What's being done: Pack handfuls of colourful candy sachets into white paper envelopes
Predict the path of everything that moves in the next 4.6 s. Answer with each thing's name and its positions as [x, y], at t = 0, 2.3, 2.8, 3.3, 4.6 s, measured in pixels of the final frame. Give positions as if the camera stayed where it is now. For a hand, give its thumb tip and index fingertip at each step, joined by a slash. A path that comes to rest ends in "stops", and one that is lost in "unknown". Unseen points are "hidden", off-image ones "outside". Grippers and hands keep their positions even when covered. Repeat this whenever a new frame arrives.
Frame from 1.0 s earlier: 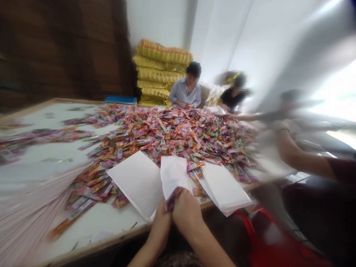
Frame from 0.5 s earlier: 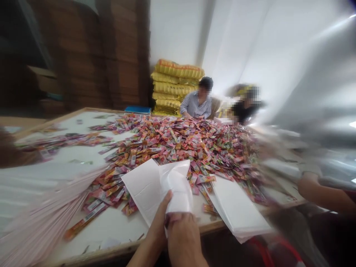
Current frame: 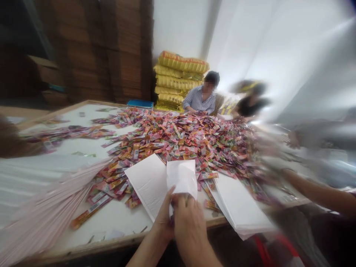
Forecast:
white padded envelope: [182, 180] [185, 196] [185, 202] [198, 211] [193, 217]
left hand: [176, 190]/[185, 195] [194, 227]/[199, 239] [194, 237]/[191, 245] [191, 209]/[195, 212] [180, 244]/[192, 239]
right hand: [181, 205]/[177, 197] [193, 220]/[190, 219] unknown

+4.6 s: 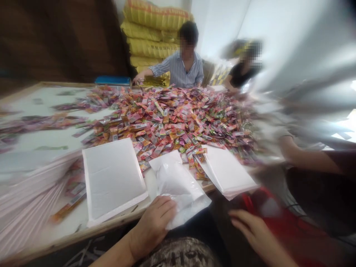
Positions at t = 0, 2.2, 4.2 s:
stack of white padded envelopes: [31, 193] outside [232, 146]
left hand: [168, 218]/[180, 212] outside [205, 162]/[207, 160]
right hand: [233, 214]/[233, 218] [105, 144]/[105, 142] [223, 161]/[231, 147]

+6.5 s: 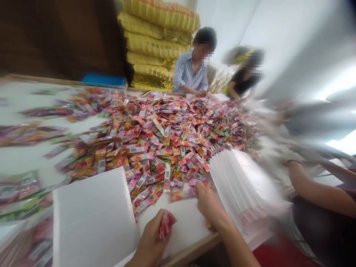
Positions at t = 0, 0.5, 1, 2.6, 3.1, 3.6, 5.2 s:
handful of colourful candy sachets: [165, 224] [153, 213] [149, 212] hidden [144, 149] [134, 157] hidden
left hand: [172, 223]/[171, 223] [163, 213]/[156, 207] [161, 211]/[155, 208] unknown
right hand: [200, 192]/[195, 189] [186, 194]/[185, 185] unknown

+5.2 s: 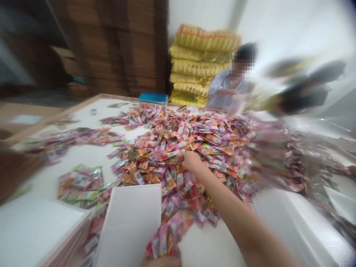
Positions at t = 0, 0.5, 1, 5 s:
handful of colourful candy sachets: hidden [170, 239] [195, 254] outside
right hand: [184, 161]/[182, 158] [202, 225]/[197, 218] [204, 249]/[202, 244] [190, 239]/[193, 239]

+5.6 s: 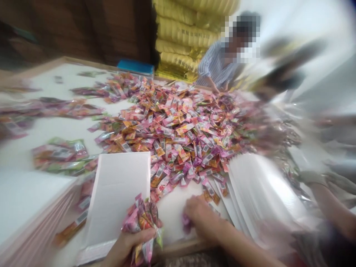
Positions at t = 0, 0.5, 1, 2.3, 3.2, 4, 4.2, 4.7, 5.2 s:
white padded envelope: [117, 204] [117, 204] [117, 204] [117, 204] [117, 204] [117, 204] [117, 204] [145, 198] [152, 183]
handful of colourful candy sachets: [142, 225] [149, 212] [155, 199] [175, 235] [186, 225] [183, 232] [195, 238] [245, 235] [187, 212]
right hand: [196, 219]/[191, 219] [186, 176]/[183, 174] [199, 148]/[202, 148] outside/[182, 207] [176, 262]/[182, 215] [176, 259]/[179, 212] [197, 246]/[189, 215] [238, 242]/[225, 212] [194, 221]/[194, 201]

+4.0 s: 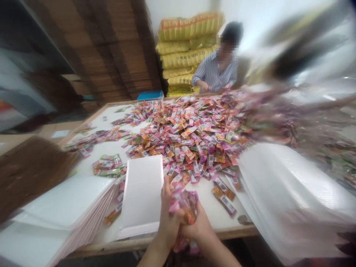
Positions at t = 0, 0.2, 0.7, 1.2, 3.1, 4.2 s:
white padded envelope: [142, 195] [142, 195] [159, 190] [165, 179] [192, 171] [200, 170]
handful of colourful candy sachets: [184, 210] [194, 215] [237, 210] [195, 202] [192, 217] [185, 208]
right hand: [177, 227]/[182, 196] [194, 218]/[190, 198] [228, 213]/[219, 192] [203, 211]/[200, 191] [192, 215]/[194, 201] [186, 216]/[189, 195]

